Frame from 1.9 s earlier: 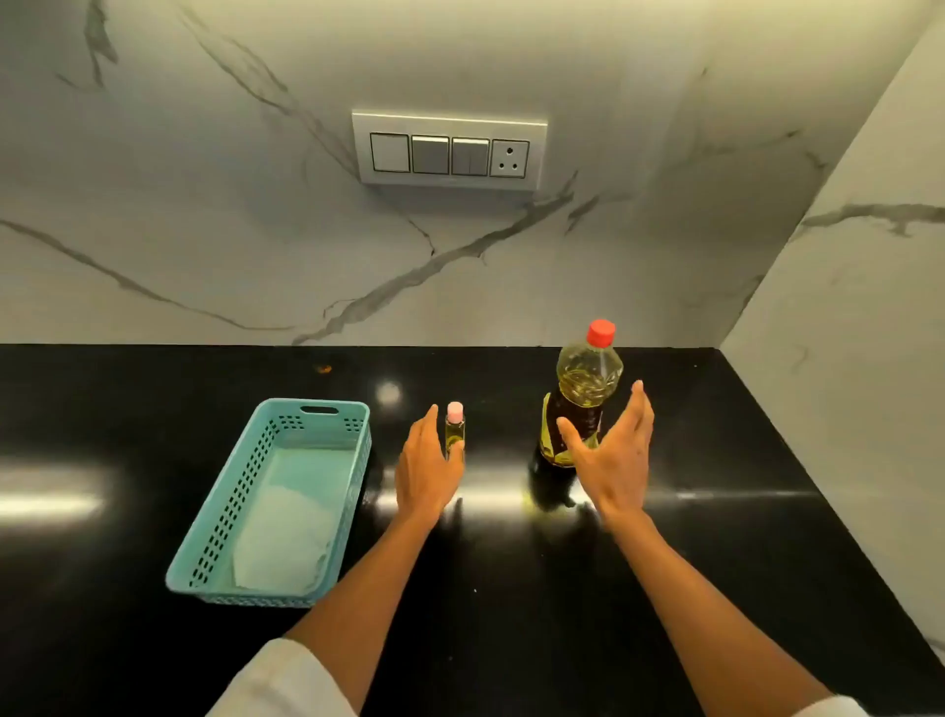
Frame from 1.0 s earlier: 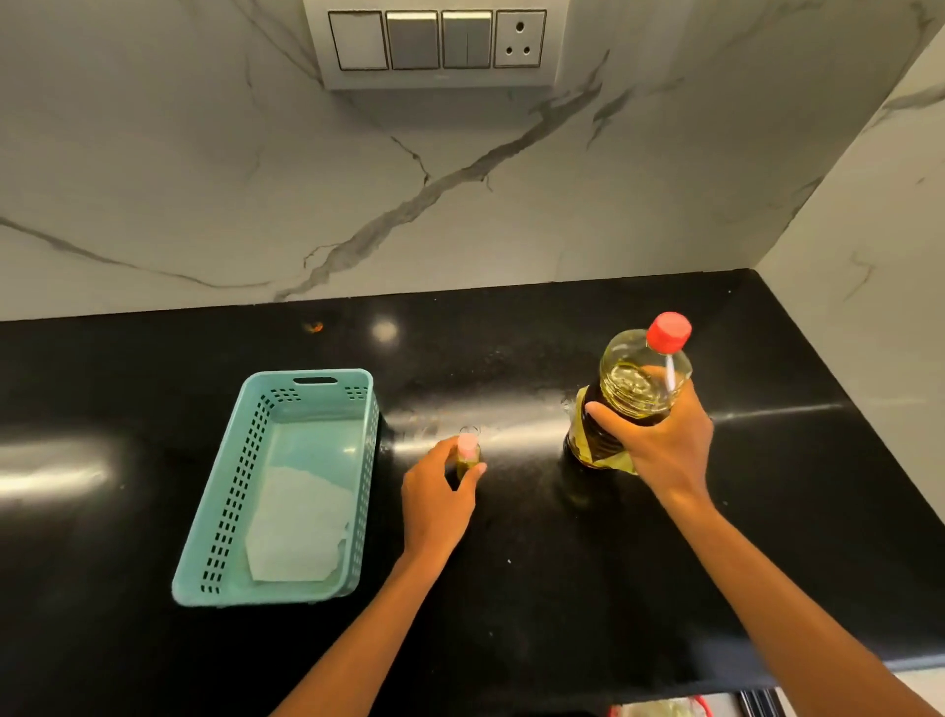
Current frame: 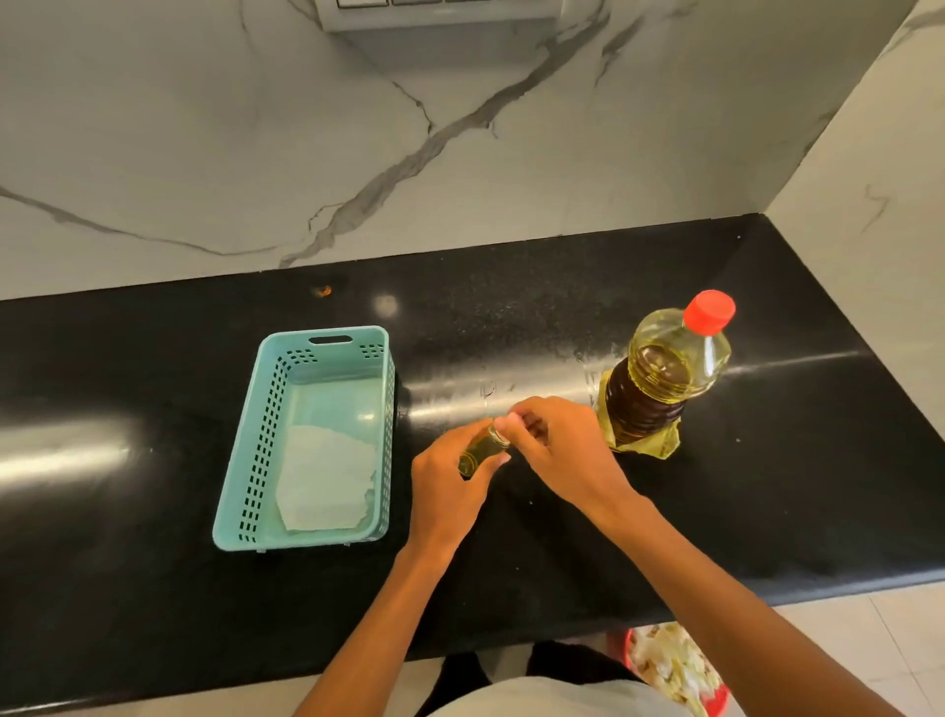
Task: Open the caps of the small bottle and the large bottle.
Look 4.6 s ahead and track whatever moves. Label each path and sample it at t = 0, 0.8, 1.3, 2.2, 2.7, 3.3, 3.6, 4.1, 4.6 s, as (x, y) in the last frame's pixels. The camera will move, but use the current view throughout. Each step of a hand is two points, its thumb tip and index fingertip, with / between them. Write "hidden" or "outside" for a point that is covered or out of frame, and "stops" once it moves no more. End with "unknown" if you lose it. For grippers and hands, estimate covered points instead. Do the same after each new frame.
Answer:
small glass bottle: (480, 451) (478, 455) (484, 453) (480, 444) (462, 443) (470, 442) stops
small pink cap: (505, 429) (508, 432) (509, 430) (532, 405) (530, 445) stops
left hand: (505, 458)/(492, 422) (506, 460)/(491, 424) (509, 460)/(493, 427) (494, 453)/(478, 423) (484, 453)/(458, 422) (703, 378)/(650, 303) (712, 381)/(659, 308) stops
right hand: (499, 418)/(505, 416) (502, 436)/(498, 403) (513, 426)/(505, 416) (538, 413)/(524, 398) (532, 458)/(524, 429) (687, 311)/(706, 295) (698, 325)/(701, 301) (712, 336)/(698, 303) (704, 346)/(677, 297)

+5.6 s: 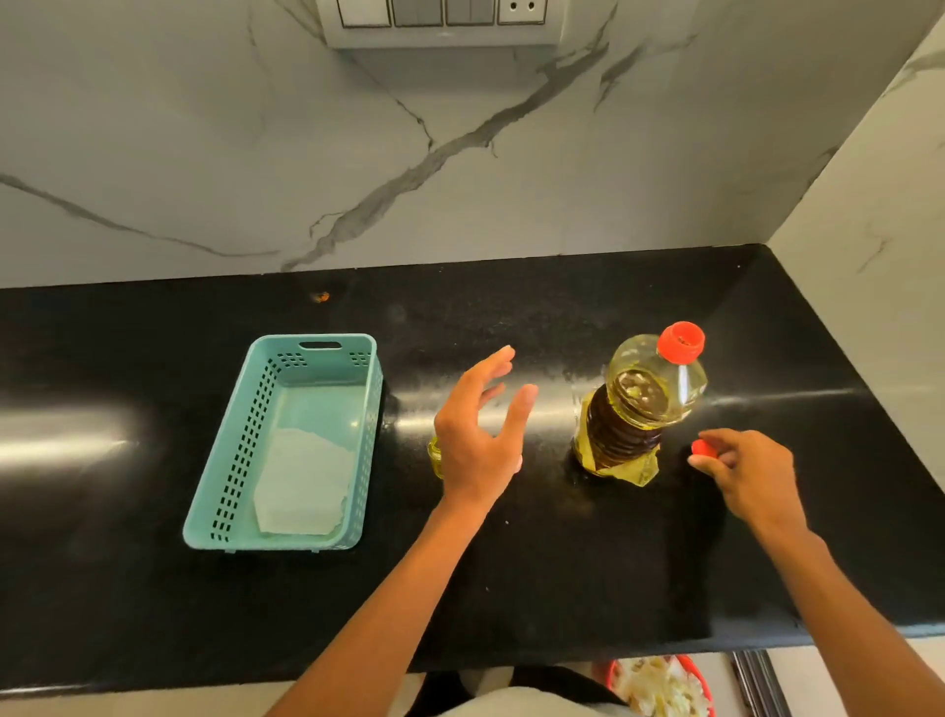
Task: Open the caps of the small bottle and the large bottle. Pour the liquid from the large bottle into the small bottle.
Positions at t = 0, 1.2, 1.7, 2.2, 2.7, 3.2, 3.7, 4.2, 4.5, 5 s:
large plastic oil bottle: (636, 407) (628, 368) (639, 332) (638, 336) (679, 312) (702, 309) (713, 310) (722, 312) (727, 312) (732, 314)
small glass bottle: (436, 457) (462, 367) (485, 317) (490, 322) (505, 328) (512, 340) (514, 350) (513, 358) stops
red bottle cap: (703, 449) hidden (696, 468) stops
left hand: (514, 389)/(495, 355) (488, 376)/(467, 350) (519, 337)/(498, 298) (519, 342)/(500, 304) (535, 347)/(516, 311) (546, 356)/(522, 317) (549, 362)/(527, 323) (552, 366)/(530, 328) stops
right hand: (692, 461)/(701, 442) (585, 371)/(641, 304) (594, 373)/(624, 271) (592, 382)/(611, 279) (633, 369)/(638, 252) (657, 369)/(654, 251) (666, 374)/(660, 252) (674, 380)/(665, 255) (679, 380)/(673, 255) (684, 381)/(673, 256)

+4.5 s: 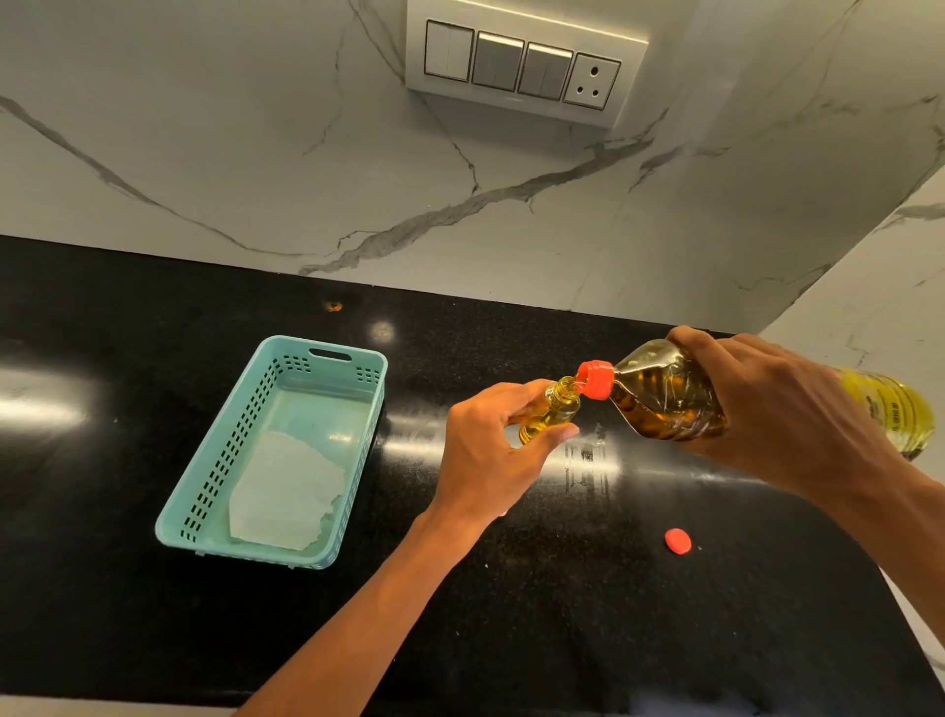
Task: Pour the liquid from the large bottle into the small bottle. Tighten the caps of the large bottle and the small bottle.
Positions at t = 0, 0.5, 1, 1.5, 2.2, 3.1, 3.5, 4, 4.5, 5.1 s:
large plastic oil bottle: (738, 398) (743, 400) (743, 402) (745, 400) (742, 400) (669, 432) (652, 466) (646, 471) stops
small glass bottle: (549, 409) (552, 413) (554, 414) (554, 414) (553, 415) (552, 402) (484, 430) (446, 476) stops
red bottle cap: (678, 541) (678, 541) (678, 541) (678, 541) (678, 541) (678, 541) (679, 540) (681, 539) (682, 538) (788, 415)
left hand: (578, 422)/(557, 379) (580, 423)/(561, 382) (580, 424)/(560, 385) (581, 425)/(563, 384) (579, 427)/(561, 387) (573, 415)/(555, 377) (498, 445)/(484, 411) (460, 494)/(450, 457) (463, 493)/(427, 443) (700, 467)/(667, 386)
right hand: (686, 453)/(697, 337) (691, 455)/(698, 339) (694, 457)/(701, 340) (693, 456)/(700, 340) (694, 453)/(700, 337) (630, 479)/(646, 369) (616, 461)/(679, 411) (611, 461)/(690, 425) (672, 534)/(684, 515) (774, 425)/(782, 396)

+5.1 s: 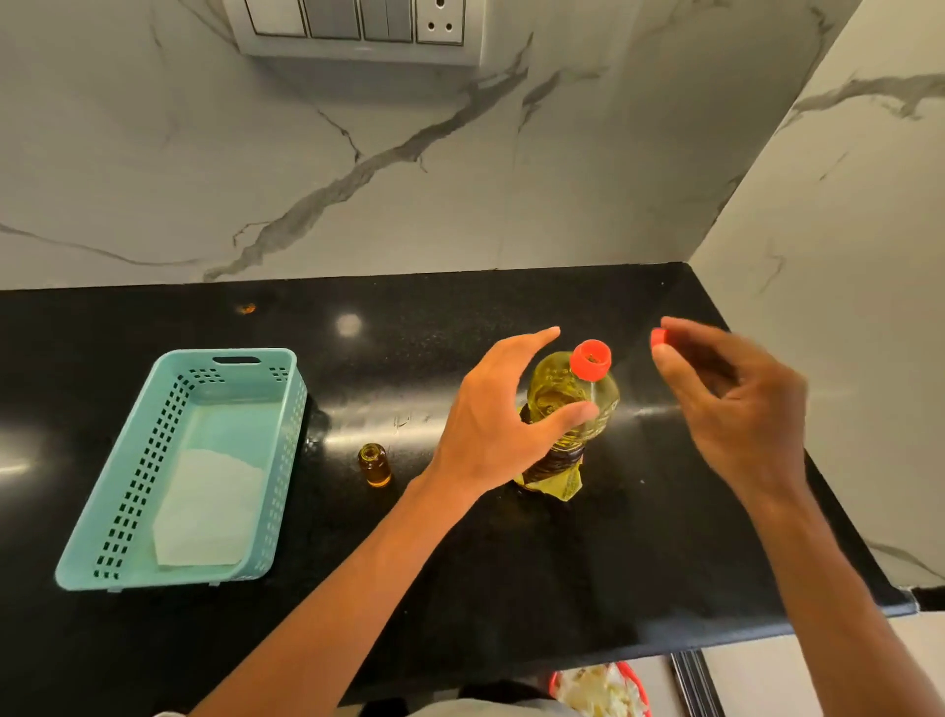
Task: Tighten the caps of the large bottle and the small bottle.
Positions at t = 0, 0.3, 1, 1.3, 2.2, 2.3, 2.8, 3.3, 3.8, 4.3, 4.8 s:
large plastic oil bottle: (564, 420) (566, 416) (573, 411) (574, 408) (567, 413) (565, 411) (569, 411) (564, 408) (565, 413) (554, 344) (537, 293)
red bottle cap: (659, 339) (599, 350) (579, 353) (580, 343) (569, 361) (567, 360) (573, 356) (585, 345) (589, 352) (581, 274) (559, 218)
left hand: (593, 407)/(558, 330) (607, 406)/(579, 343) (606, 402)/(574, 340) (604, 396)/(575, 352) (601, 401)/(571, 349) (599, 400)/(570, 348) (606, 401)/(574, 347) (607, 400)/(577, 362) (591, 406)/(550, 336) (399, 548)/(406, 526) (345, 504)/(328, 467)
right hand: (657, 350)/(663, 320) (599, 371)/(587, 328) (575, 354)/(594, 350) (555, 370)/(615, 366) (572, 353)/(584, 343) (563, 353)/(585, 352) (581, 360)/(588, 339) (567, 360)/(619, 366) (576, 436)/(610, 411) (510, 380)/(569, 343) (512, 335)/(568, 313)

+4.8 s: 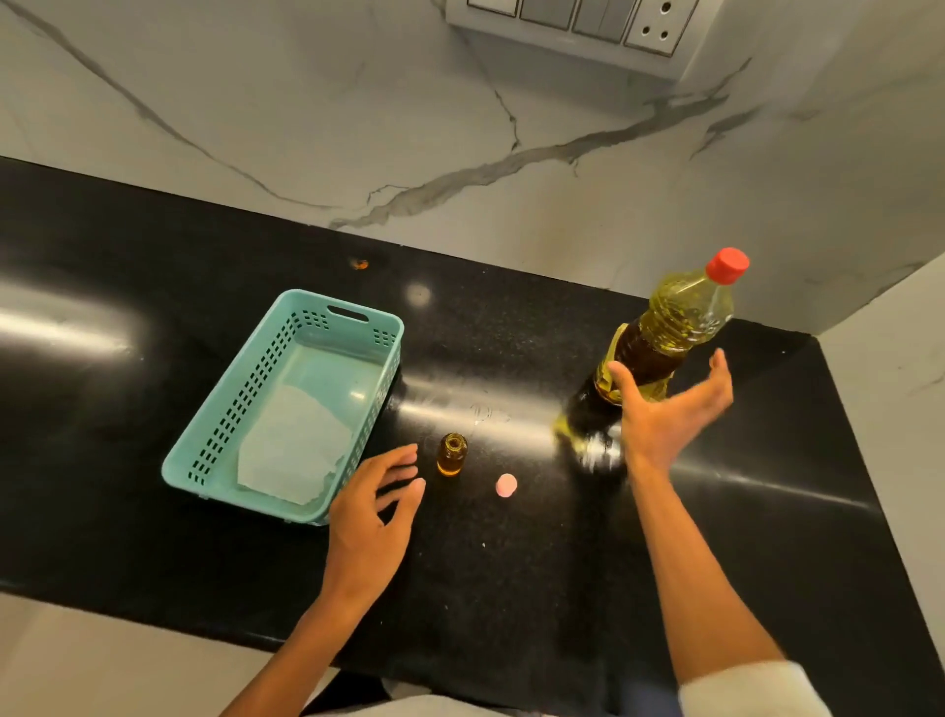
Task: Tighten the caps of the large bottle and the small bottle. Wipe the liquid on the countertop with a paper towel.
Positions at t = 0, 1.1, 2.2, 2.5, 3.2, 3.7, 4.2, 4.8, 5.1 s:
small pink cap: (506, 485) (454, 438) (459, 439) (458, 441) (462, 439) stops
white paper towel: (292, 445) (292, 445) (292, 445) (292, 445) (292, 445) (292, 445) (277, 426) (466, 464) (500, 452)
left hand: (422, 486)/(417, 446) (465, 468)/(460, 433) (466, 467)/(463, 434) (467, 466)/(464, 433) (463, 465)/(465, 433) (282, 318)/(286, 296) (228, 342)/(232, 325) (453, 475)/(467, 457) (457, 420)/(456, 398)
right hand: (627, 368)/(693, 362) (456, 450)/(448, 423) (447, 435)/(464, 431) (445, 441)/(454, 429) (453, 444)/(451, 427) (325, 411)/(332, 399) (319, 410)/(320, 403) (460, 479)/(469, 455) (507, 467)/(508, 453)

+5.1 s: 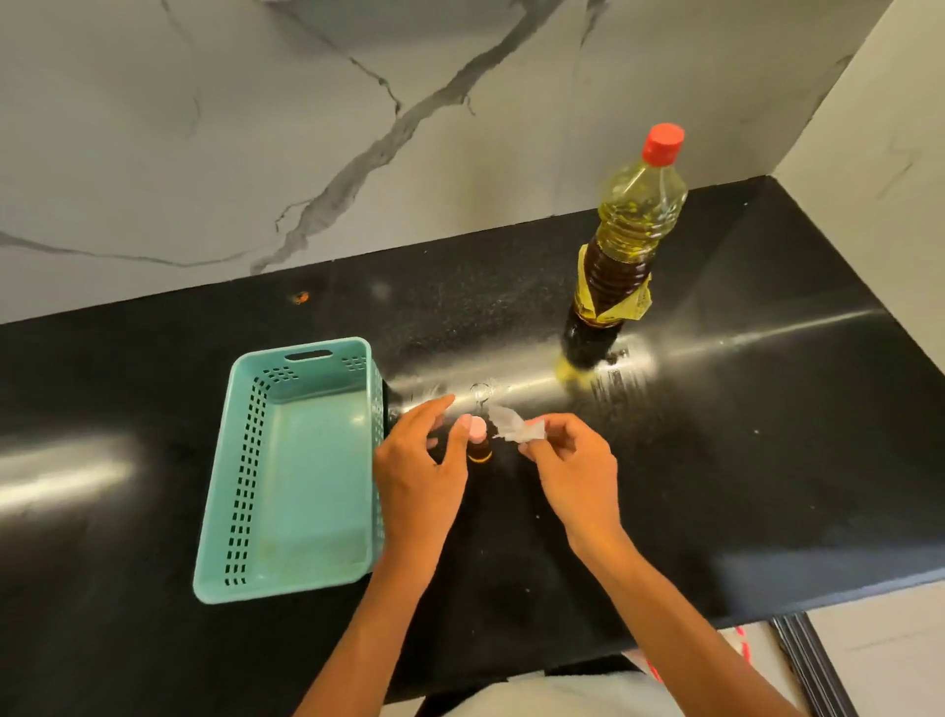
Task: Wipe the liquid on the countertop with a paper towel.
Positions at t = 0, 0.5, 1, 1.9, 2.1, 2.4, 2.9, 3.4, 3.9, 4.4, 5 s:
white paper towel: (515, 426) (488, 434) (490, 438) (493, 441) (487, 420) (498, 449) (493, 437) (497, 440) (494, 452) (490, 447) (491, 440)
left hand: (460, 416)/(449, 394) (483, 421)/(467, 402) (480, 422)/(465, 393) (485, 430)/(478, 409) (483, 431)/(481, 405) (480, 434)/(476, 408) (477, 434)/(475, 408) (496, 442)/(470, 412) (477, 441)/(488, 415) (474, 441)/(493, 409) (483, 439)/(476, 410)
right hand: (528, 437)/(523, 424) (497, 441)/(487, 428) (493, 435)/(482, 431) (493, 432)/(485, 418) (487, 416)/(476, 405) (499, 437)/(484, 430) (495, 432)/(478, 425) (503, 431)/(496, 422) (492, 435)/(478, 428) (491, 432)/(472, 426) (493, 440)/(493, 429)

